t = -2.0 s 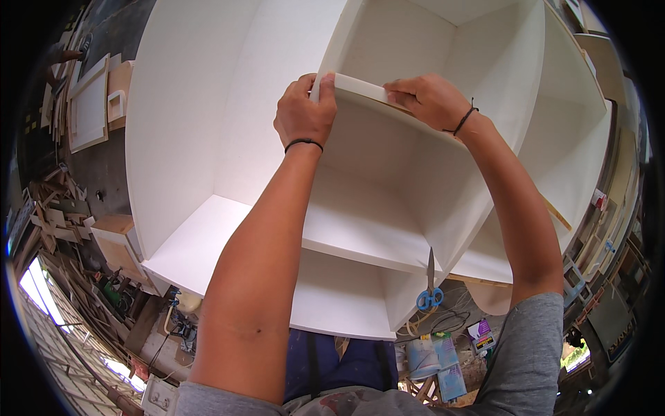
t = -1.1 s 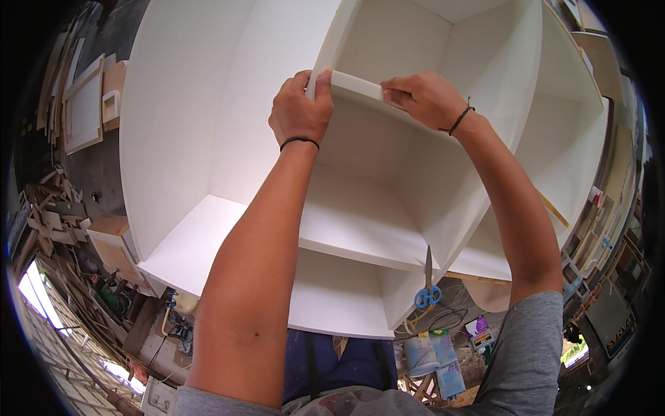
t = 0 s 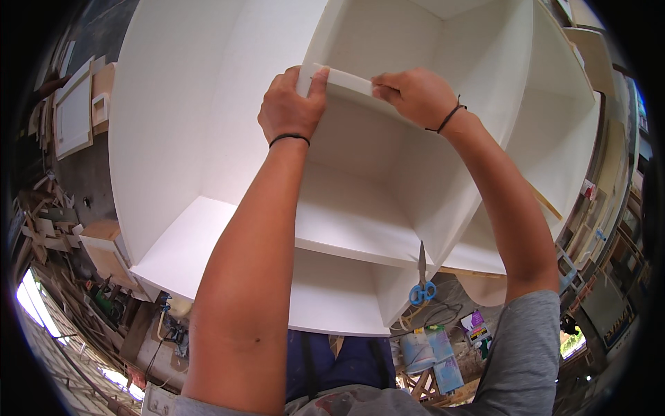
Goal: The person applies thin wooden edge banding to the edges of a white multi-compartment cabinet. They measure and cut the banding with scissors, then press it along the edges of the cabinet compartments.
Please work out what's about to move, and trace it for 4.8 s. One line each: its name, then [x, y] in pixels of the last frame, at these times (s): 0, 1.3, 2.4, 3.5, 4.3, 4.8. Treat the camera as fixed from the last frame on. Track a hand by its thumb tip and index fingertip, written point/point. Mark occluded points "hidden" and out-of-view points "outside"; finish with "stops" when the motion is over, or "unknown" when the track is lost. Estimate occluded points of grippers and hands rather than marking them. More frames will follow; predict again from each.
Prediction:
long white edge banding strip: [364, 86] [461, 135] [485, 152] [460, 133] [519, 171] [521, 171]
left hand: [325, 71]/[306, 75] [315, 65]/[291, 70] [313, 65]/[285, 69] [316, 67]/[293, 70] [399, 85]/[386, 54] [482, 151]/[488, 131]
right hand: [384, 90]/[378, 88] [477, 142]/[472, 138] [496, 158]/[502, 160] [430, 119]/[481, 68] [420, 295]/[432, 282] [413, 294]/[424, 278]

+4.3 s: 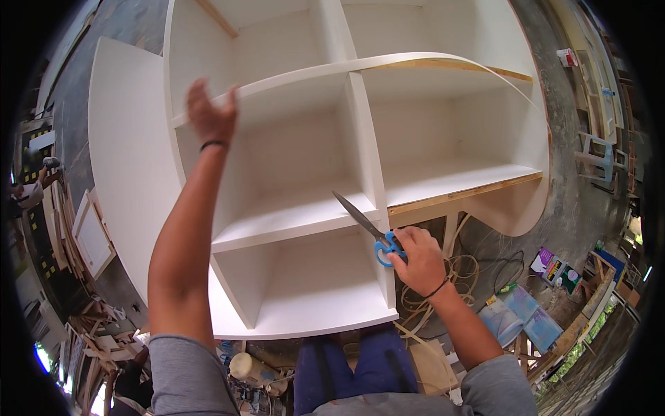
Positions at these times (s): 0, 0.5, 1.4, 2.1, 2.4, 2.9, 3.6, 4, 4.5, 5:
blue-handled scissors: [376, 235] [373, 235] [381, 155] [362, 113] [361, 99] [356, 94] [354, 95] [353, 90] [356, 92] [393, 162]
long white edge banding strip: [400, 57] [401, 56] [397, 56] [398, 57] [400, 57] [399, 56] [398, 56] [398, 54] [401, 54] [535, 148]
left hand: [234, 88]/[206, 79] [349, 74]/[345, 54] [350, 77]/[349, 59] [346, 76]/[343, 59] [348, 73]/[343, 59] [347, 71]/[344, 59] [348, 71]/[341, 58] [348, 69]/[342, 59] [350, 69]/[344, 58] [340, 66]/[338, 62]
right hand: [391, 255]/[395, 233] [386, 257]/[387, 234] [385, 177]/[372, 160] [345, 121]/[353, 129] [341, 104]/[354, 115] [336, 102]/[355, 117] [336, 104]/[359, 118] [335, 97]/[354, 110] [339, 100]/[354, 112] [373, 175]/[379, 166]

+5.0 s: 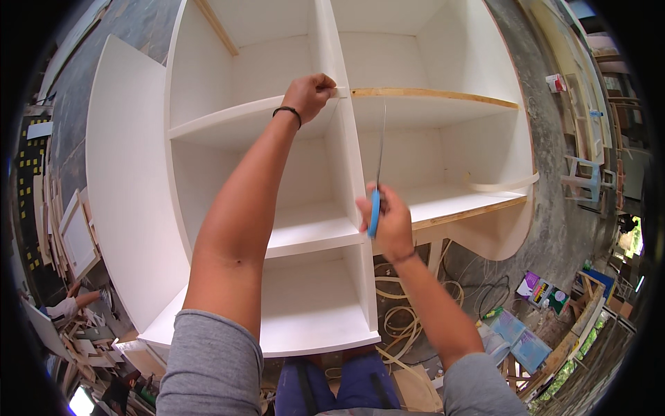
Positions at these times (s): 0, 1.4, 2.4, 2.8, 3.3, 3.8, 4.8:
blue-handled scissors: [377, 187] hidden hidden [474, 377] [566, 314] [602, 232] [532, 224]
left hand: [332, 92]/[330, 88] [264, 362]/[256, 346] [333, 317]/[327, 311] [472, 341]/[459, 333] [575, 314]/[561, 304] [605, 220]/[601, 228] [523, 236]/[525, 227]
right hand: [357, 199]/[364, 190] [356, 411]/[358, 411] [404, 396]/[400, 393] [480, 374]/[477, 371] [563, 325]/[565, 316] [607, 245]/[607, 236] [588, 90]/[581, 85]

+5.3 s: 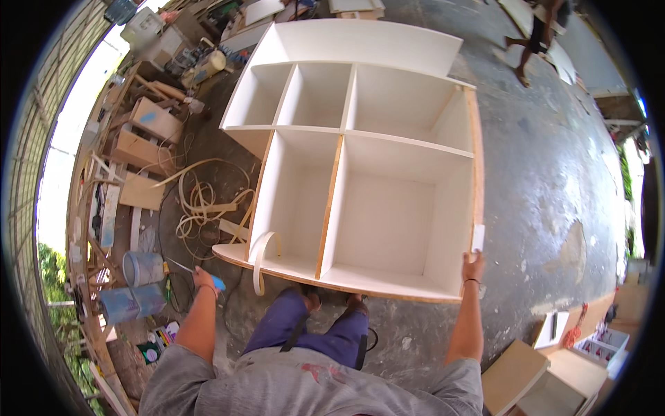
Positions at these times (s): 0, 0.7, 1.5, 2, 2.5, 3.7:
blue-handled scissors: [202, 276] [231, 178] [237, 186] [235, 189] [235, 189] [249, 183]
small white block: [478, 238] [480, 229] [336, 121] [345, 83] [348, 62] [270, 118]
left hand: [189, 264]/[191, 267] [233, 175]/[233, 179] [237, 179]/[237, 187] [236, 182]/[238, 192] [237, 183]/[239, 193] [246, 179]/[249, 185]
right hand: [457, 253]/[470, 248] [473, 237]/[488, 225] [336, 128]/[348, 119] [343, 90]/[355, 82] [347, 68]/[359, 59] [267, 124]/[281, 115]

